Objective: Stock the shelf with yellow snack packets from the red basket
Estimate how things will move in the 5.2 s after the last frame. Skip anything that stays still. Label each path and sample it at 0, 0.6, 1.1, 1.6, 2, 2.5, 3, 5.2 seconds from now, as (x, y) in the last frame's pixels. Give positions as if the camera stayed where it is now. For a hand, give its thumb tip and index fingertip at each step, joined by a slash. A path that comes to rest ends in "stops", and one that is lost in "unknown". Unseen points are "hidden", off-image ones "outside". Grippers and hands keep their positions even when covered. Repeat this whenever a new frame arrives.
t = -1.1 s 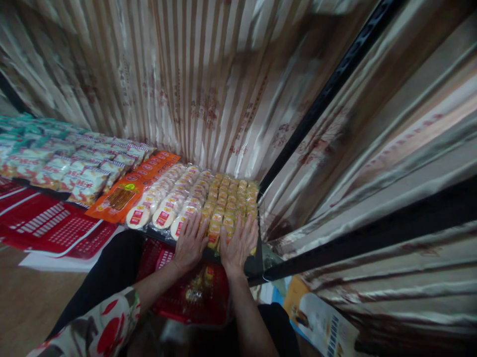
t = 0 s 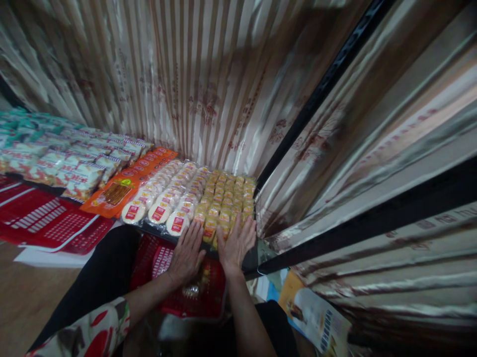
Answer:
left hand: (203, 249)/(205, 229) (211, 231)/(212, 214) (213, 227)/(216, 212) (213, 227)/(216, 211) (214, 227)/(217, 212) (211, 226)/(213, 210) (211, 227)/(213, 210) unknown
right hand: (220, 226)/(239, 216) (217, 226)/(237, 216) (221, 224)/(236, 215) (221, 224)/(237, 215) (222, 223)/(238, 215) (219, 224)/(235, 214) (234, 226)/(247, 217) (222, 192)/(223, 188)

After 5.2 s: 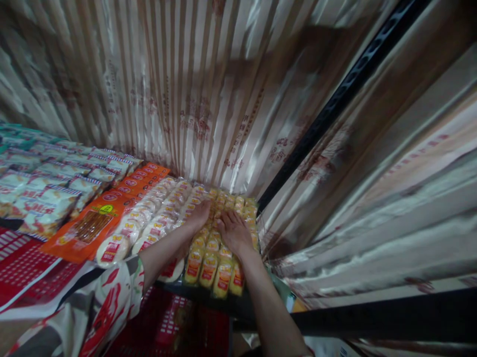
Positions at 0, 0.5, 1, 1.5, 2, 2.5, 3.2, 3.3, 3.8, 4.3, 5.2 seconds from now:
right hand: (220, 220)/(221, 213) (219, 220)/(221, 212) (224, 218)/(225, 210) (244, 249)/(249, 232) (241, 279)/(257, 263) (236, 275)/(251, 261) (209, 266)/(220, 243) (203, 258)/(214, 236) (206, 227)/(213, 214) (206, 215)/(212, 206) (183, 214)/(186, 207)

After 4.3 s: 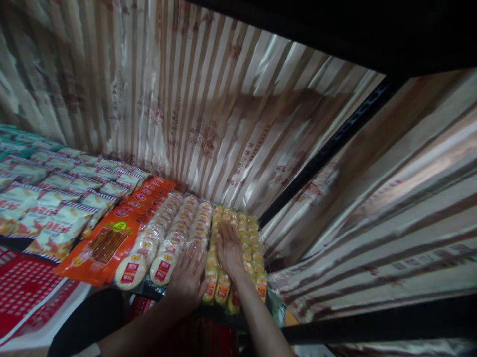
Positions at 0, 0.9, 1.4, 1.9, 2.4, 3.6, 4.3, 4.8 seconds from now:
left hand: (206, 277)/(208, 254) (207, 278)/(205, 256) (205, 279)/(204, 256) (205, 278)/(204, 255) (204, 277)/(205, 256) (205, 278)/(205, 253) (211, 297)/(220, 273) (218, 309)/(231, 288)
right hand: (220, 235)/(222, 225) (196, 232)/(196, 224) (190, 229)/(190, 220) (190, 229)/(190, 221) (191, 228)/(191, 218) (220, 243)/(223, 228) (263, 297)/(269, 280) (260, 296)/(267, 282)

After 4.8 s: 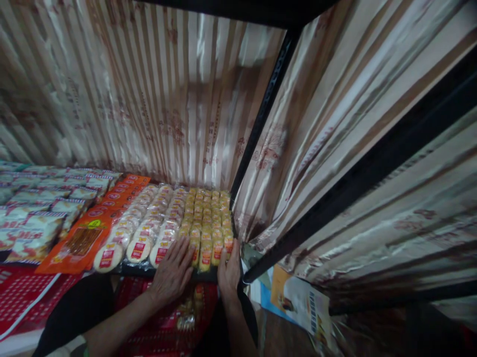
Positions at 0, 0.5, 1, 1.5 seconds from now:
left hand: (189, 267)/(196, 248) (184, 280)/(193, 259) (181, 281)/(184, 257) (176, 321)/(191, 305)

